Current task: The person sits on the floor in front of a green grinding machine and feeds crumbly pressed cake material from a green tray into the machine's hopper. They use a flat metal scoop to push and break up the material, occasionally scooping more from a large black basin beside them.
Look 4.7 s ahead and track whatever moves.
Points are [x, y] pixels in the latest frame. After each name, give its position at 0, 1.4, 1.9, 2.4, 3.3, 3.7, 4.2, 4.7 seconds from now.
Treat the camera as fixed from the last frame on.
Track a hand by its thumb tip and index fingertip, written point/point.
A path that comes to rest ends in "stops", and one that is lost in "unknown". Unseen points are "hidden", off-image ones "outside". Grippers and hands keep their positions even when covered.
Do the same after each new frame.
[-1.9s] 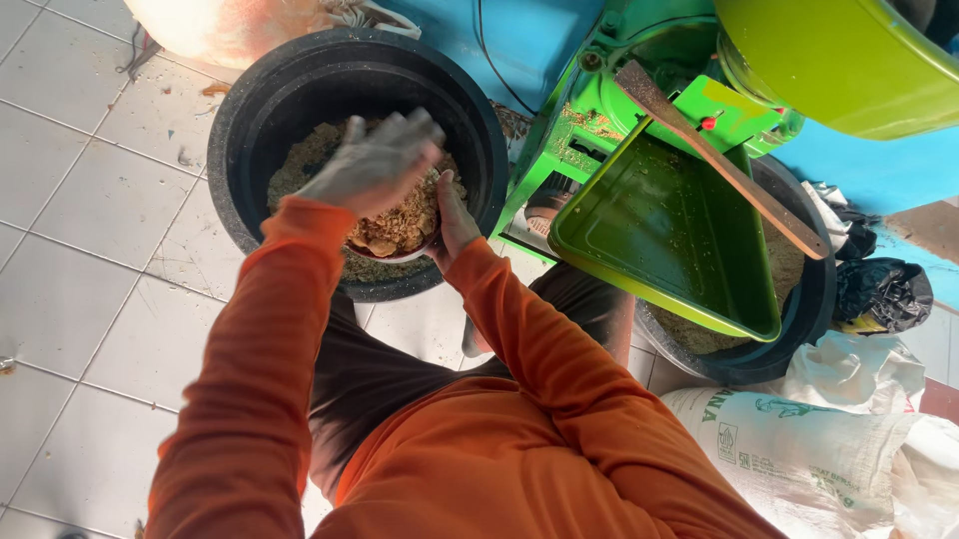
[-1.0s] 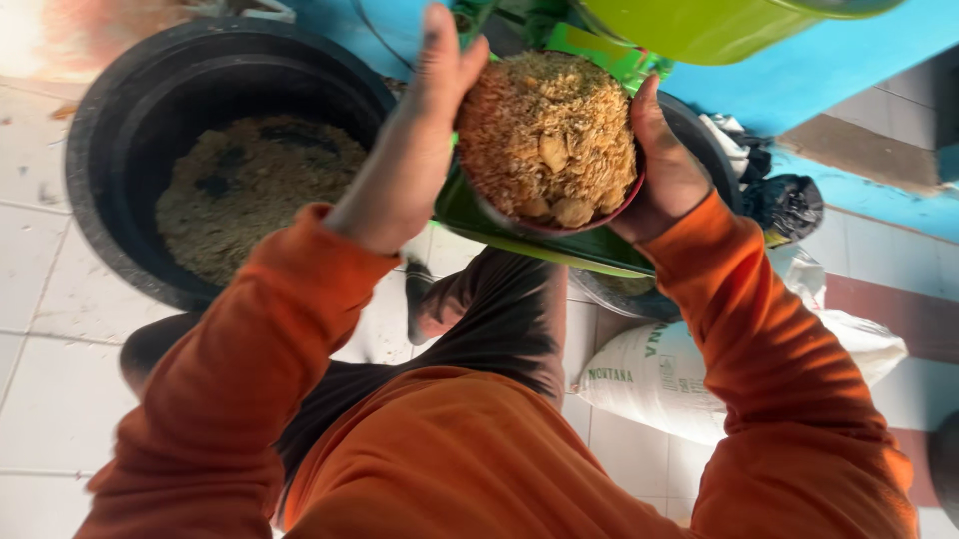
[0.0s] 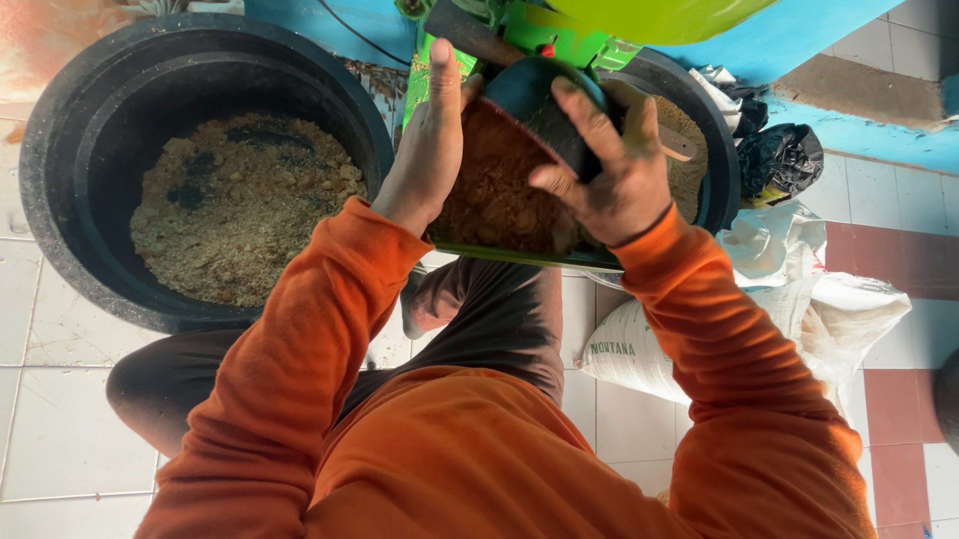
black bowl with red interior: [547, 117] [586, 59] outside [65, 128] [173, 95] stops
long wooden spatula: [502, 49] [502, 49] [502, 49] [502, 49] [502, 49] outside outside outside
heap of crumbly pressed cake: [502, 187] [491, 124] [491, 124] [465, 97] [505, 99] [505, 99] [505, 99] [504, 121]
left hand: [431, 55]/[519, 75] [465, 50]/outside outside [56, 169]/[68, 166] [426, 106]/[431, 57] [448, 109]/[434, 66] [457, 84]/[447, 73] [462, 43]/[460, 26]
right hand: [526, 184]/[564, 84] [566, 189]/[653, 16] [543, 135]/[556, 34] [481, 86]/[477, 41] [664, 79]/[716, 6] [641, 86]/[677, 55] outside [764, 37]/[874, 25]

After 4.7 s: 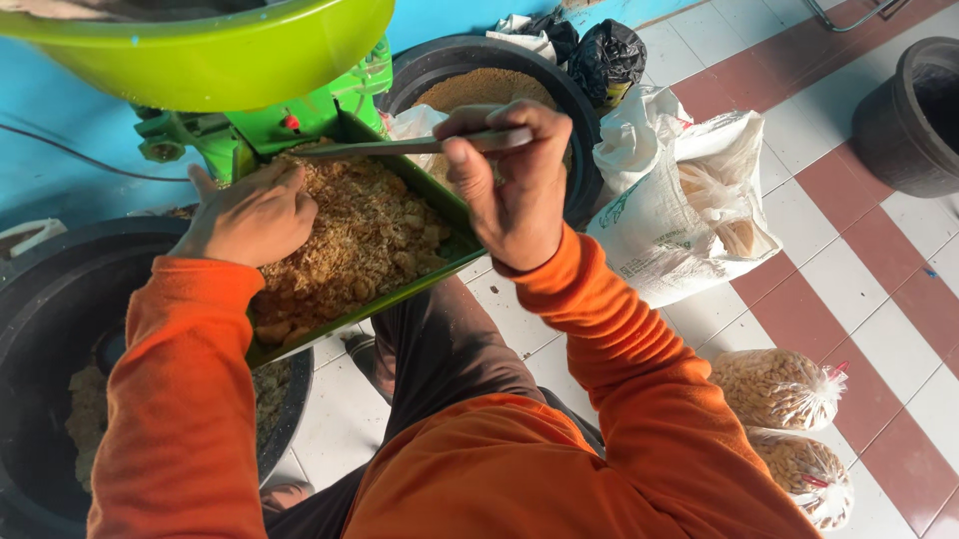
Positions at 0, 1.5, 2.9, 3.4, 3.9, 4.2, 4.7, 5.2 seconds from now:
long wooden spatula: [408, 147] [310, 146] [300, 68] [267, 98] [206, 108] [134, 61] [168, 80] [190, 86]
heap of crumbly pressed cake: [357, 240] [349, 234] [351, 203] [350, 206] [340, 199] stops
left hand: [297, 201]/[290, 184] [287, 222]/[276, 215] [292, 235]/[269, 208] [287, 234]/[260, 202] [280, 232]/[255, 198] [282, 231]/[255, 195] [290, 237]/[271, 201] [286, 234]/[267, 200]
right hand: [445, 150]/[492, 121] [404, 183]/[436, 169] [451, 153]/[491, 137] [438, 158]/[477, 139] [379, 191]/[417, 172] [418, 146]/[451, 128] [434, 145]/[471, 126] [438, 151]/[480, 138]

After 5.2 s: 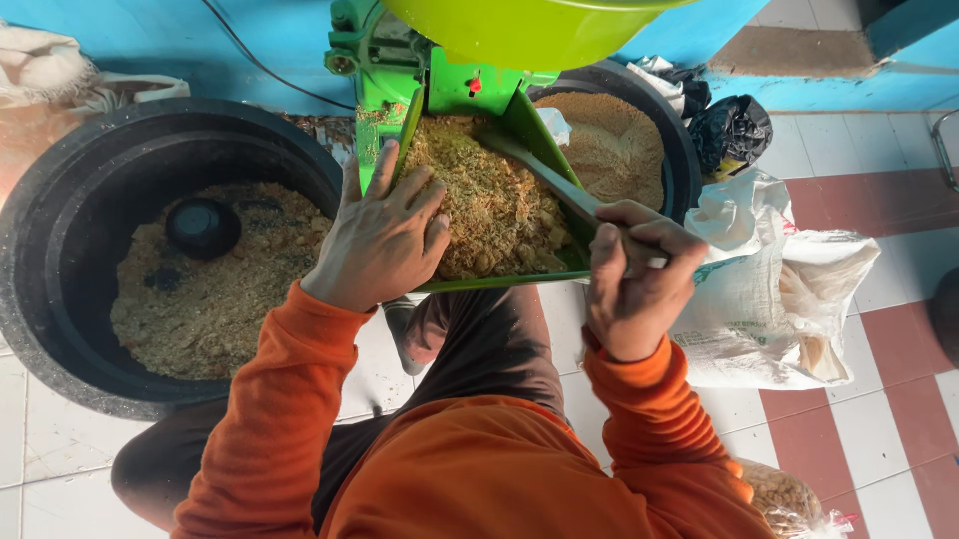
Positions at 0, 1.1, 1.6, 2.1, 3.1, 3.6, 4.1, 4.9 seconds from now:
long wooden spatula: [569, 192] [573, 191] [570, 196] [550, 184] [578, 206] [622, 209] [626, 214] [614, 202]
heap of crumbly pressed cake: [482, 202] [485, 204] [492, 208] [497, 214] [491, 223] [504, 215] [513, 214] [519, 217]
left hand: [442, 222]/[434, 190] [433, 252]/[423, 208] [466, 250]/[460, 209] [455, 194]/[433, 182] [435, 166]/[445, 171] [476, 149]/[468, 151] [437, 161]/[448, 159] [435, 168]/[448, 174]
right hand: [598, 218]/[636, 223] [612, 221]/[644, 221] [614, 225]/[642, 221] [592, 217]/[616, 214] [614, 238]/[645, 238] [678, 247]/[713, 253] [690, 247]/[725, 254] [650, 227]/[684, 229]

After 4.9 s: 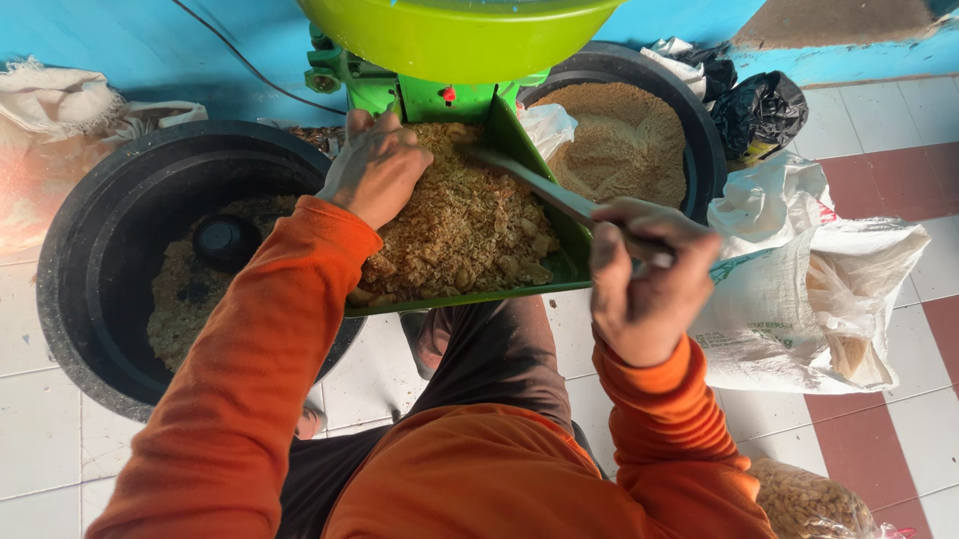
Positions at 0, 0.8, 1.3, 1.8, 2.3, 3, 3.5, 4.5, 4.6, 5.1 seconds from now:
long wooden spatula: [560, 196] [505, 189] [512, 197] [495, 210] [482, 207] [532, 207] [499, 199] [523, 207] [509, 195] [597, 229]
heap of crumbly pressed cake: [457, 217] [450, 224] [466, 220] [461, 230] [459, 224] [463, 227] [459, 224] [465, 225] [467, 224] [480, 245]
left hand: [401, 168]/[417, 174] [413, 175]/[417, 159] [435, 232]/[423, 209] [432, 234]/[420, 209] [435, 241]/[429, 213] [434, 246]/[434, 221] [437, 256]/[438, 230] [436, 251]/[442, 225] [439, 250]/[446, 228] [453, 204]/[451, 213]
right hand: [602, 222]/[639, 223] [543, 236]/[576, 232] [554, 241]/[583, 239] [535, 235]/[567, 232] [510, 250]/[537, 244] [577, 240]/[605, 238] [528, 247]/[550, 241] [565, 243]/[592, 242] [542, 248]/[563, 243] [671, 254]/[691, 250]

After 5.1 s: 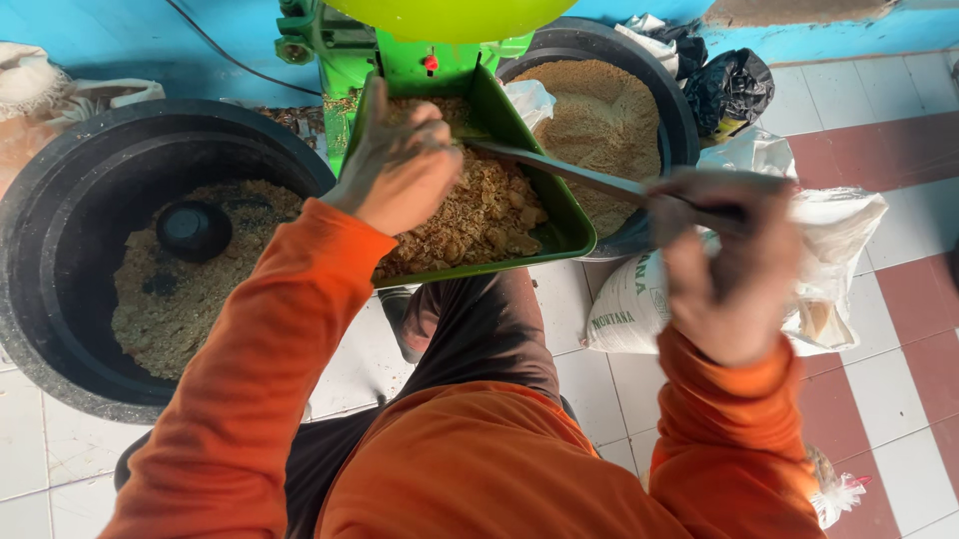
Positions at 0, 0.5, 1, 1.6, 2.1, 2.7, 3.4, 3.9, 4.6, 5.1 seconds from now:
long wooden spatula: [599, 181] [600, 182] [552, 176] [529, 164] [518, 174] [488, 171] [490, 164] [625, 184] [498, 169] [465, 170]
heap of crumbly pressed cake: [472, 207] [477, 206] [461, 190] [450, 193] [443, 191] [442, 197] [436, 189] [450, 189] [445, 192] [438, 193]
left hand: [437, 172]/[435, 181] [451, 169]/[452, 172] [395, 142]/[402, 141] [386, 133]/[395, 134] [392, 165]/[385, 164] [407, 208]/[388, 181] [412, 214]/[396, 190] [422, 232]/[425, 207] [409, 214]/[395, 184] [426, 222]/[400, 170]
right hand: [678, 204]/[699, 197] [664, 207]/[692, 203] [582, 207]/[614, 204] [567, 209]/[596, 205] [546, 217]/[571, 215] [524, 207]/[550, 202] [525, 217]/[545, 210] [701, 196]/[738, 188] [542, 223]/[566, 219] [511, 221]/[536, 215]

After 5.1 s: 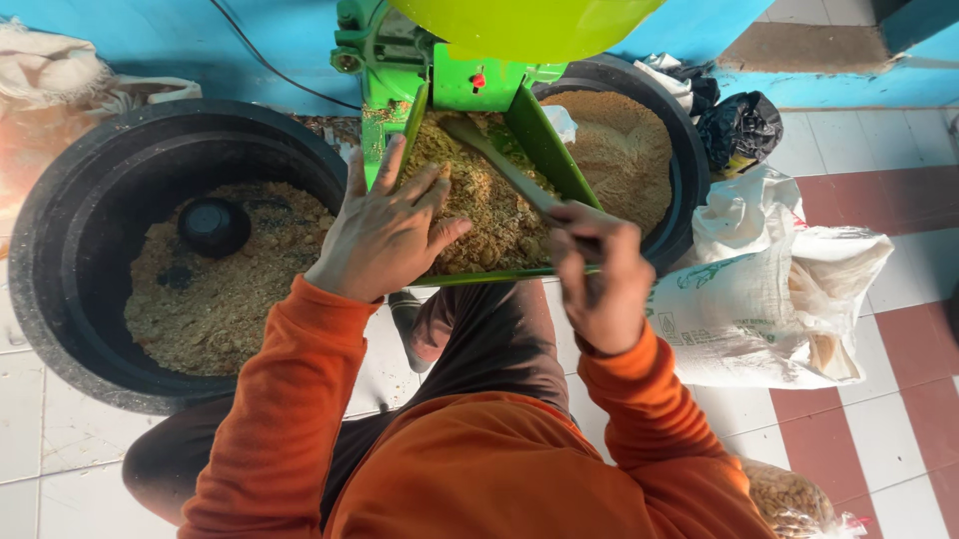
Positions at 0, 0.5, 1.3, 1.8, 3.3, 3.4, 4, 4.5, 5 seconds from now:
long wooden spatula: [515, 178] [527, 173] [529, 174] [555, 184] [551, 189] [572, 203] [534, 174] [675, 230] [565, 189]
right hand: [554, 229]/[580, 224] [557, 231]/[575, 226] [544, 217]/[551, 198] [593, 237]/[601, 228] [601, 244]/[602, 221] [618, 251]/[618, 230] [552, 214]/[556, 192] [748, 251]/[736, 231] [601, 230]/[602, 216]

